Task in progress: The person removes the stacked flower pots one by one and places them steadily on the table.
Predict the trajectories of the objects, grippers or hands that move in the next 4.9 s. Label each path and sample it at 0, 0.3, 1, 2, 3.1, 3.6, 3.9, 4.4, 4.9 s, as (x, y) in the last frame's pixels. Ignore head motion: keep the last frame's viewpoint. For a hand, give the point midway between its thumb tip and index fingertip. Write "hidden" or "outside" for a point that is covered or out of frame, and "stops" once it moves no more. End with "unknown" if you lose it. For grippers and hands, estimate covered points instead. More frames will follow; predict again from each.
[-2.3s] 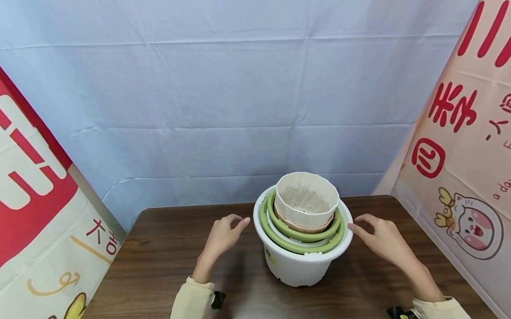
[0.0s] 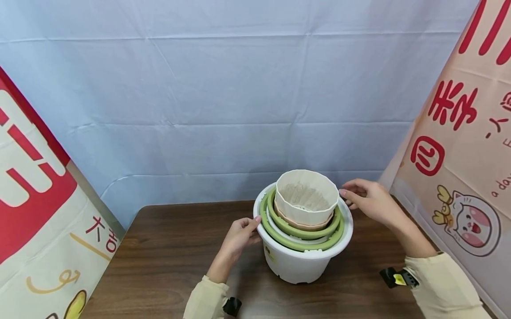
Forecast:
cream faceted flower pot: (307, 198) (307, 198) (307, 198) (307, 198) (307, 197) (308, 195) (309, 193) (319, 180) (341, 168)
right hand: (346, 190) (342, 189) (339, 189) (340, 189) (340, 188) (341, 185) (343, 181) (359, 169) (383, 157)

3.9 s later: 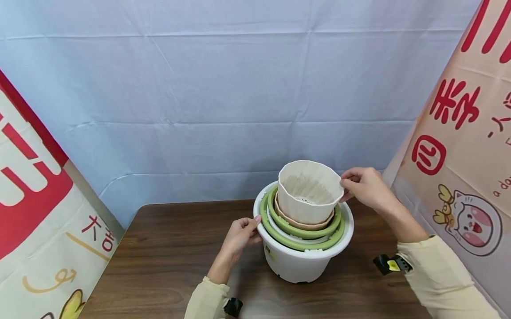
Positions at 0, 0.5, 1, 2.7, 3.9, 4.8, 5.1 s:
cream faceted flower pot: (310, 192) (320, 180) (342, 168) (365, 193) (356, 213) (351, 209) (349, 207)
right hand: (344, 181) (360, 169) (384, 157) (400, 189) (384, 214) (376, 213) (374, 210)

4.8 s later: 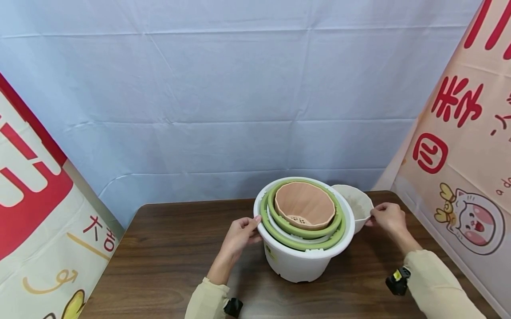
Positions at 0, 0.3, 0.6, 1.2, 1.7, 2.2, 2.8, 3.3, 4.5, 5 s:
right hand: (377, 212) (375, 209) (373, 206) (373, 204) (375, 199) (366, 194) (351, 185) (340, 187) (331, 191) (330, 193)

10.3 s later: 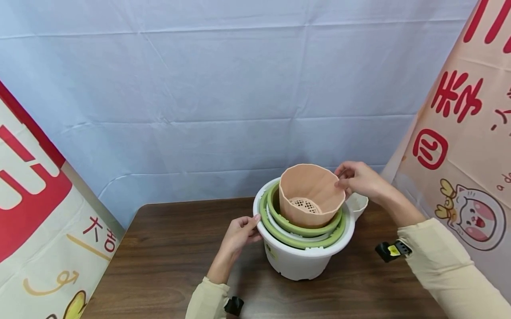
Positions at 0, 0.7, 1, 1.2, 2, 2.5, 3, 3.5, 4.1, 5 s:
peach faceted flower pot: (311, 195) (318, 185) (322, 179) (325, 176) (354, 171) (375, 174) (390, 184) (394, 200) (391, 219) (376, 241)
right hand: (340, 181) (351, 170) (355, 164) (360, 161) (392, 159) (415, 165) (433, 176) (433, 191) (426, 214) (409, 236)

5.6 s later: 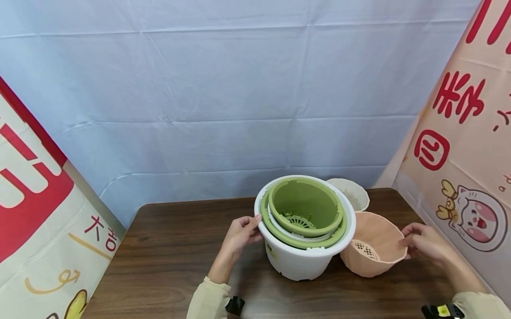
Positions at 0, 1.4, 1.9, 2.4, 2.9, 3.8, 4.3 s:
right hand: (406, 239) (405, 230) (396, 218) (378, 209) (363, 202) (350, 200) (349, 201)

